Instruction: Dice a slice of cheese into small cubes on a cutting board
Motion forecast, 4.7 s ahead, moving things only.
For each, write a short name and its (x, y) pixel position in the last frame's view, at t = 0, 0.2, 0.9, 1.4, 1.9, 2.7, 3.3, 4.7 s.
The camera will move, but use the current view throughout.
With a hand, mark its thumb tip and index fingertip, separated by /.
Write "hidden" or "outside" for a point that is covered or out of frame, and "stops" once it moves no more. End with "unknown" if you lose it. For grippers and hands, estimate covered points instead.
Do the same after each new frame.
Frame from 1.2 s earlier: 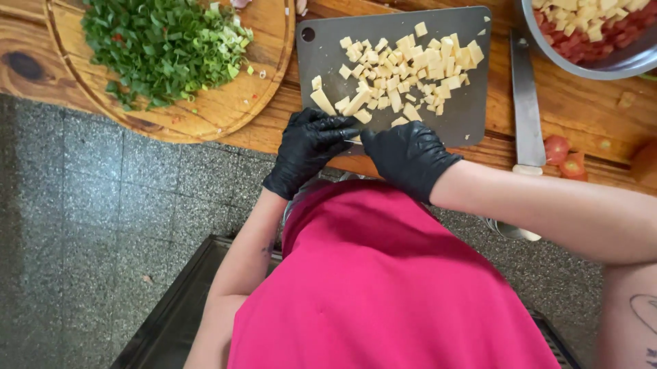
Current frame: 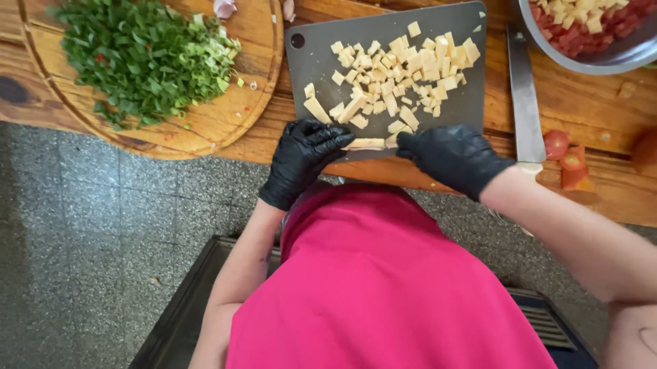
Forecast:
small paring knife: (382, 153) (393, 151) (407, 149) (400, 146) (421, 156) (456, 151) (455, 136) (467, 128)
cheese slice cut into long strips: (368, 145) (370, 144) (374, 136) (370, 137) (380, 141) (367, 141) (367, 141) (336, 148)
left hand: (346, 150)/(351, 139) (343, 152)/(351, 138) (361, 141)/(373, 127) (360, 114)/(350, 105) (373, 129)/(371, 115) (393, 103)/(404, 102) (358, 111)/(363, 107) (405, 142)/(405, 128)
right hand: (409, 157)/(403, 146) (417, 153)/(420, 142) (409, 190)/(409, 159) (403, 195)/(409, 166) (421, 201)/(425, 170) (454, 183)/(466, 153) (453, 173)/(455, 149) (466, 160)/(471, 148)

